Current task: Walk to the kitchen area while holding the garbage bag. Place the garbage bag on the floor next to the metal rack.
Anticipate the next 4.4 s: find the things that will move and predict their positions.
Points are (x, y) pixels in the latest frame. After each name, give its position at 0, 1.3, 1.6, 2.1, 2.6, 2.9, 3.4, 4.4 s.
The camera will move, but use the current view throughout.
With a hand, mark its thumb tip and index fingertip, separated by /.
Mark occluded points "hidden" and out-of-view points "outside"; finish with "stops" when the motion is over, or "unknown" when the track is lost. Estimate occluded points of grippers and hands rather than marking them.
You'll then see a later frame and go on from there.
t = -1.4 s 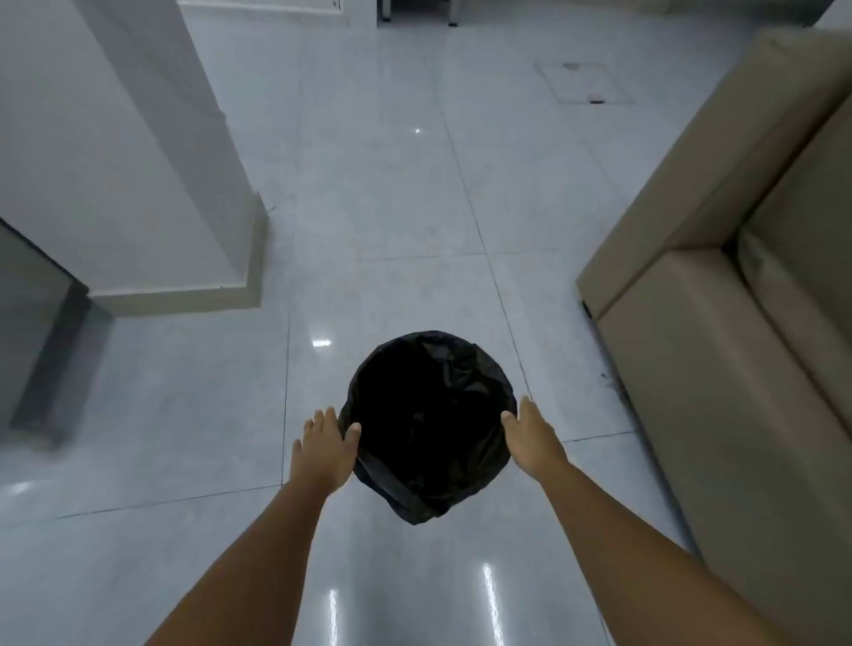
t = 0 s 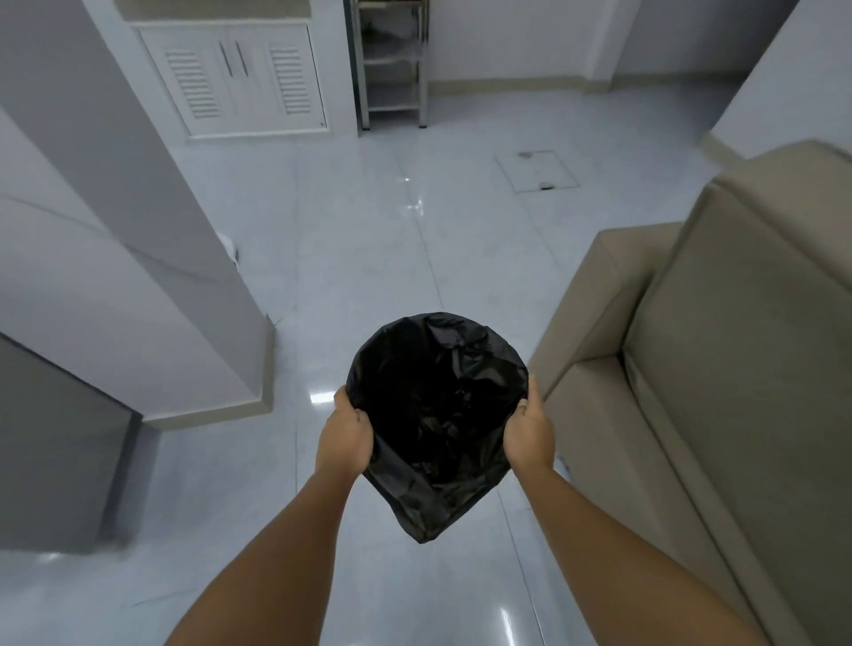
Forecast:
bin lined with black garbage bag: (435, 416) (438, 61) (450, 32) (480, 6) (494, 2) (491, 20) (483, 71) (477, 84)
left hand: (355, 406)/(350, 387) (391, 35)/(387, 38) (410, 10)/(409, 12) outside outside (468, 11)/(464, 14) (464, 65)/(460, 67) (463, 78)/(455, 77)
right hand: (525, 406)/(534, 374) (495, 49)/(501, 40) (499, 22)/(507, 16) outside outside (518, 10)/(522, 8) (505, 63)/(506, 61) (490, 80)/(499, 77)

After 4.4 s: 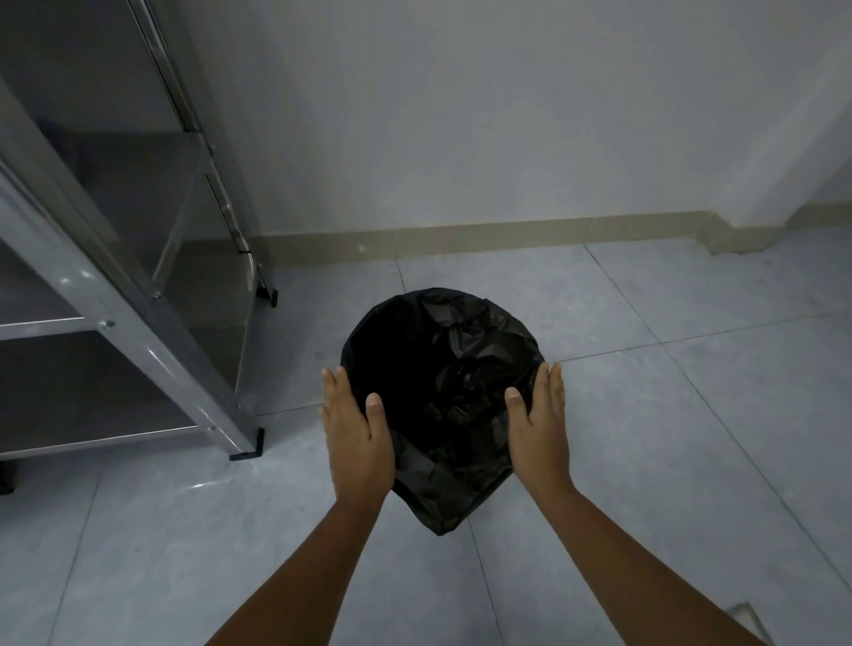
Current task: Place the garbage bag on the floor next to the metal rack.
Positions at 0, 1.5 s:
bin lined with black garbage bag: (442, 402) (413, 275)
left hand: (368, 395)/(337, 367) (357, 267)/(337, 250)
right hand: (510, 388)/(546, 360) (459, 249)/(484, 235)

